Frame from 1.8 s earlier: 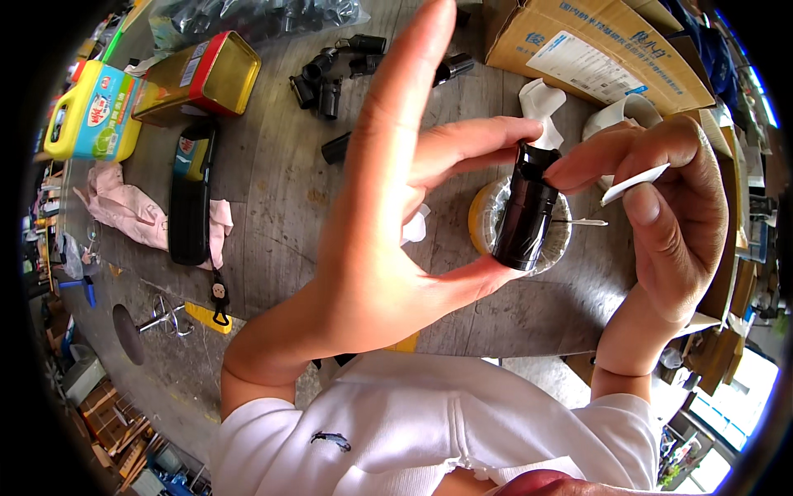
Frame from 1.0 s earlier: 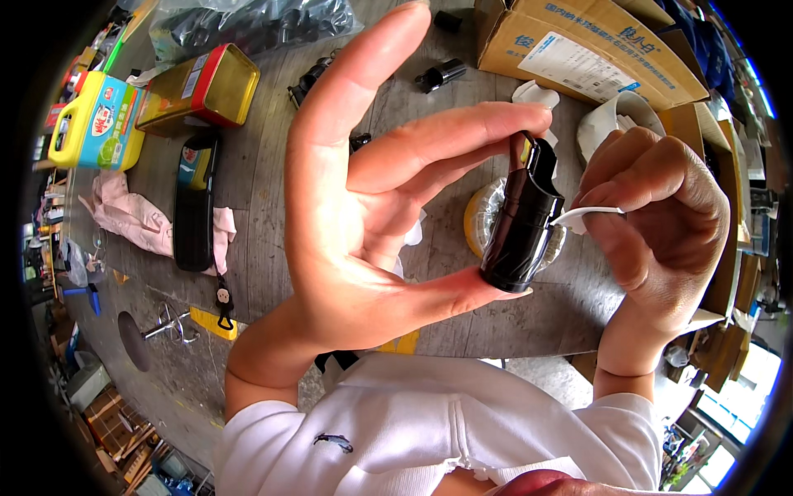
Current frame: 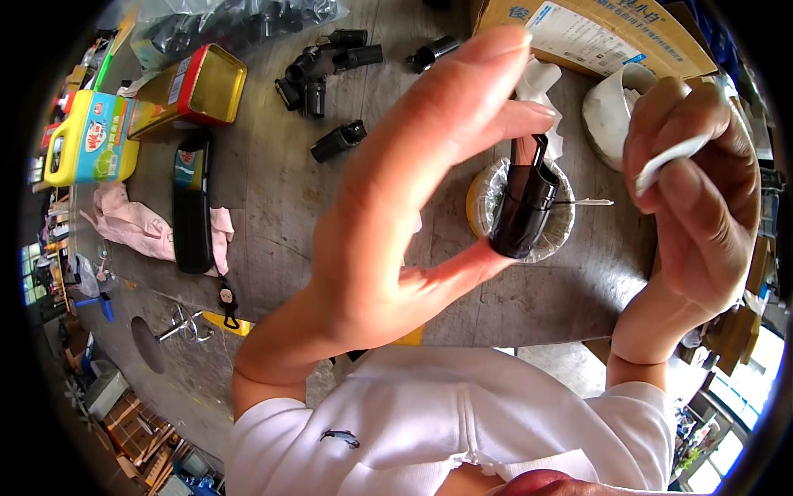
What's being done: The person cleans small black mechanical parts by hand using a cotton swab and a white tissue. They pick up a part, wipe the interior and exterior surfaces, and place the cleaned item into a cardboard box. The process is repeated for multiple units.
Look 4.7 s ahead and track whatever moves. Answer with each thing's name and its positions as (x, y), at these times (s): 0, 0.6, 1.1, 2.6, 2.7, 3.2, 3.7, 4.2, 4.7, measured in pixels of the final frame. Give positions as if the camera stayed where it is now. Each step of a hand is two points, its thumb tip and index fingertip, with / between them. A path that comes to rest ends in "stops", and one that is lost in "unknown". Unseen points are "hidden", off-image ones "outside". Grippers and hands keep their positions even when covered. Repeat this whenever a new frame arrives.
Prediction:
black cylindrical part: (525, 202) (521, 231) (519, 240) (527, 233) (530, 230) (534, 214) (533, 227) (519, 252) (523, 296)
small white paper square: (667, 161) (640, 178) (585, 237) (586, 239) (583, 238) (576, 232) (647, 144) (775, 188) (630, 431)
left hand: (527, 254)/(478, 5) (500, 332)/(521, 118) (500, 365)/(514, 174) (510, 319)/(545, 179) (512, 304)/(551, 157) (504, 259)/(561, 146) (512, 274)/(547, 172) (507, 332)/(515, 178) (488, 341)/(562, 241)
right hand: (675, 187)/(660, 151) (665, 174)/(643, 144) (615, 253)/(626, 224) (616, 257)/(631, 234) (607, 254)/(616, 232) (603, 258)/(607, 228) (686, 190)/(665, 176) unknown

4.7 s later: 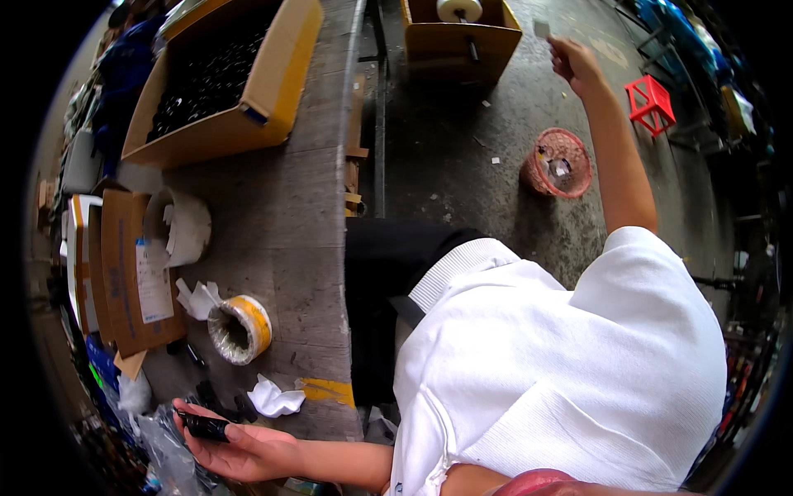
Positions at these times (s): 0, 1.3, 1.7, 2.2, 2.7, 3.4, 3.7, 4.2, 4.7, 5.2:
black cylindrical part: (202, 425) (330, 410) (333, 428) (332, 442) (321, 441) (313, 464) (315, 475) (305, 443) (313, 421) (309, 424)
white wiping cloth: (275, 398) (275, 398) (275, 398) (275, 398) (275, 398) (275, 398) (285, 398) (305, 426) (309, 421) (314, 411)
left hand: (219, 434)/(183, 423) (398, 411)/(297, 411) (393, 428)/(301, 435) (374, 435)/(307, 444) (361, 448)/(290, 446) (328, 488)/(296, 447) (341, 495)/(297, 461) (333, 434)/(298, 460) (350, 421)/(302, 435) (334, 413)/(290, 436)
right hand: (550, 36)/(552, 44) (415, 418)/(301, 396) (389, 434)/(304, 423) (359, 452)/(310, 434) (368, 445)/(293, 436) (283, 411)/(263, 413) (298, 394)/(280, 401) (300, 435)/(288, 421) (303, 441)/(294, 413) (303, 432)/(292, 403)

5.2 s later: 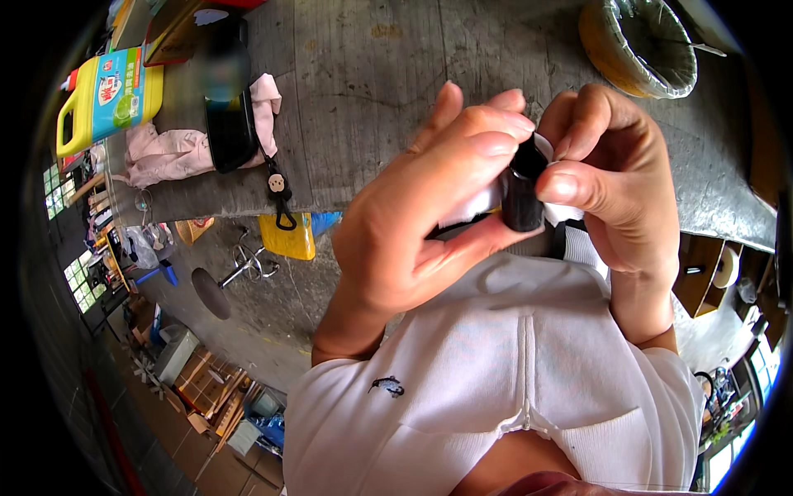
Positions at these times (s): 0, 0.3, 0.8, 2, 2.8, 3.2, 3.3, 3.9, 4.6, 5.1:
black cylindrical part: (524, 186) (509, 212) (510, 185) (453, 236) (479, 209) (724, 210) hidden hidden hidden hidden
white wiping cloth: (553, 198) (467, 219) (568, 171) (544, 134) (505, 40) stops
left hand: (531, 226)/(513, 148) (526, 294)/(418, 121) (534, 242)/(454, 119) (445, 348)/(370, 130) (504, 280)/(375, 139) (538, 216)/(466, 149) (507, 188)/(467, 132) (473, 138)/(483, 145) (481, 134)/(488, 140) (456, 136)/(467, 139)
right hand: (544, 200)/(579, 159) (551, 192)/(557, 162) (592, 190)/(592, 153) (552, 111)/(549, 107) (552, 211)/(543, 141) (699, 242)/(738, 160) unknown

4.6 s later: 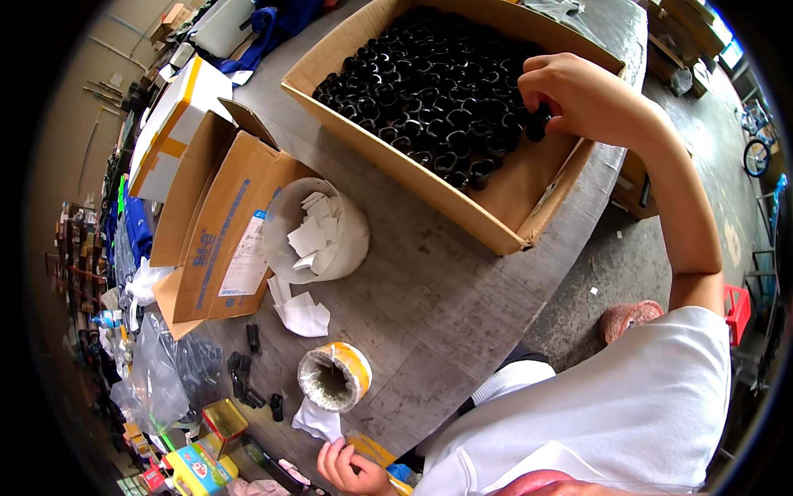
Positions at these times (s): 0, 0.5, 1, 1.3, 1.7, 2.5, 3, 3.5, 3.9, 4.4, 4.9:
black cylindrical part: (538, 122) (533, 134) (541, 138) (531, 127) hidden hidden hidden hidden hidden hidden hidden
black cylindrical part: (276, 407) (276, 407) (276, 407) (276, 407) (276, 407) (261, 405) (251, 403) (253, 413) (250, 416) (250, 414) (259, 411)
thin metal swab stick: (332, 360) (332, 360) (332, 360) (332, 360) (332, 360) (332, 360) (325, 364) (319, 365) (324, 365) (318, 347) (298, 342)
left hand: (342, 456)/(351, 450) (343, 456)/(350, 451) (343, 455)/(350, 450) (347, 453)/(351, 448) (349, 448)/(350, 444) (287, 401)/(267, 389) (262, 411)/(243, 410) (261, 434)/(243, 409) (254, 437)/(251, 409) (251, 436)/(251, 404) (252, 432)/(260, 402)
right hand: (553, 121)/(547, 102) (548, 127)/(542, 105) (552, 122)/(543, 112) (545, 106)/(534, 97) (566, 71)/(555, 62) (357, 342)/(314, 341) (339, 345)/(323, 352) (338, 344)/(318, 352) (333, 351)/(320, 353) (316, 338)/(327, 329) (301, 339)/(311, 327)

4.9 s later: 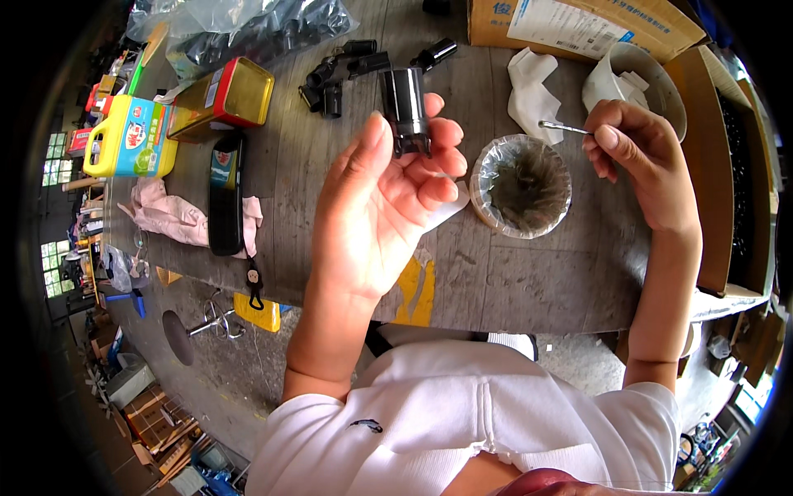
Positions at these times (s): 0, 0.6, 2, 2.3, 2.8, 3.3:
black cylindrical part: (406, 110) (506, 157) (501, 169) (475, 173) (455, 151) (488, 175)
thin metal swab stick: (574, 129) (590, 154) (547, 172) (545, 177) (567, 179) (537, 178)
left hand: (353, 119)/(429, 105) (455, 143)/(528, 151) (477, 192)/(486, 177) (480, 191)/(453, 159) (388, 137)/(470, 169) (446, 153)/(499, 216)
right hand: (595, 135)/(595, 138) (611, 175)/(624, 161) (579, 196)/(590, 179) (586, 203)/(595, 182) (590, 199)/(599, 180) (574, 191)/(582, 177)

